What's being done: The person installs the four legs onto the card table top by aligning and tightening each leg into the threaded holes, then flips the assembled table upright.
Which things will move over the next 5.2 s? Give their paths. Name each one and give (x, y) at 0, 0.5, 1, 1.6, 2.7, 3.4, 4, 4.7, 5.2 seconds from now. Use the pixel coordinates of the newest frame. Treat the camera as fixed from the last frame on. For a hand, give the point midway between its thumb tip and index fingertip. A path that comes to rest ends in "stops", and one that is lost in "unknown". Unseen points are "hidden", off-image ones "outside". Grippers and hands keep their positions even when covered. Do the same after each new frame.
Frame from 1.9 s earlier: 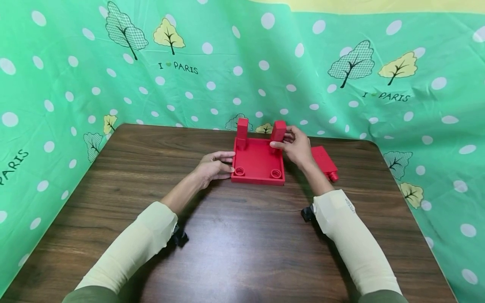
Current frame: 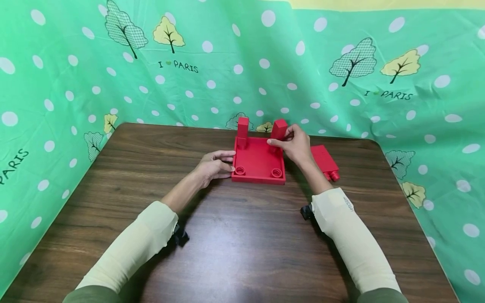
left hand: (242, 161) (242, 161) (242, 161) (242, 162) (242, 158) (239, 163) (236, 168) (240, 175) (239, 181)
right hand: (285, 138) (284, 131) (285, 133) (285, 134) (286, 129) (310, 139) (332, 147) (337, 154) (336, 156)

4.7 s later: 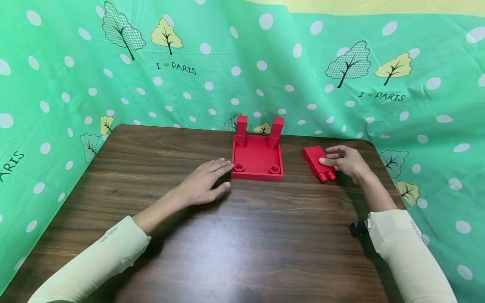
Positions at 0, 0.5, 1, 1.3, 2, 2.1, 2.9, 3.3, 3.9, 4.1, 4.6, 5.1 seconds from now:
red table leg: (324, 162) (324, 162) (325, 162) (330, 160) (329, 155) (327, 151) (310, 140) (301, 141) (285, 142) (281, 142) (270, 145) (259, 148)
right hand: (333, 154) (332, 156) (333, 156) (338, 156) (337, 152) (336, 147) (319, 134) (311, 137) (295, 140) (291, 140) (280, 142) (268, 147)

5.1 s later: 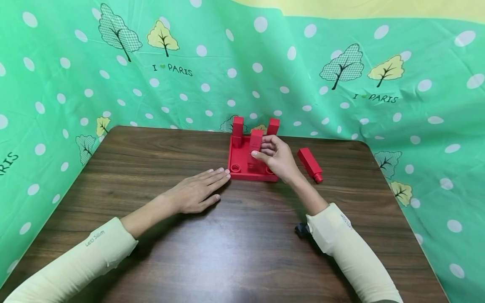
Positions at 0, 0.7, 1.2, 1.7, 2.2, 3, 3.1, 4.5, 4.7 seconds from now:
red table leg: (255, 149) (241, 151) (237, 155) stops
right hand: (264, 147) (249, 151) (246, 153) (244, 155) (243, 158) stops

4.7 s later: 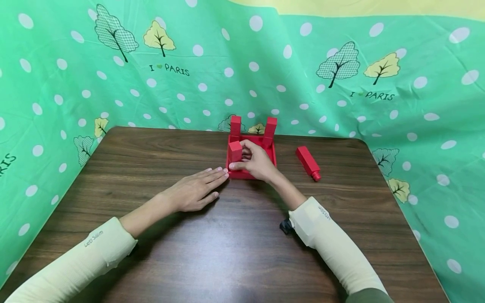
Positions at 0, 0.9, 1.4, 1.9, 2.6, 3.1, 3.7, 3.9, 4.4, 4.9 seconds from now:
right hand: (238, 158) (239, 160) (239, 159) (242, 159) (241, 159) (239, 159) (241, 160) (241, 161) (241, 161) (250, 160)

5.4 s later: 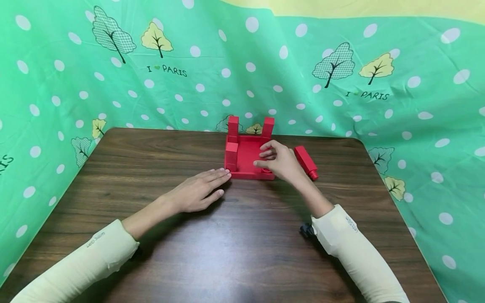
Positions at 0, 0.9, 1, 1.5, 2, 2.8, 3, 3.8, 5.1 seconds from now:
red table leg: (306, 162) (306, 162) (306, 162) (306, 162) (304, 163) (305, 163) (303, 163) (294, 158) (277, 150)
right hand: (266, 156) (293, 150) (296, 150) (307, 150) (314, 155) (312, 160) (310, 160) (303, 152) (287, 147)

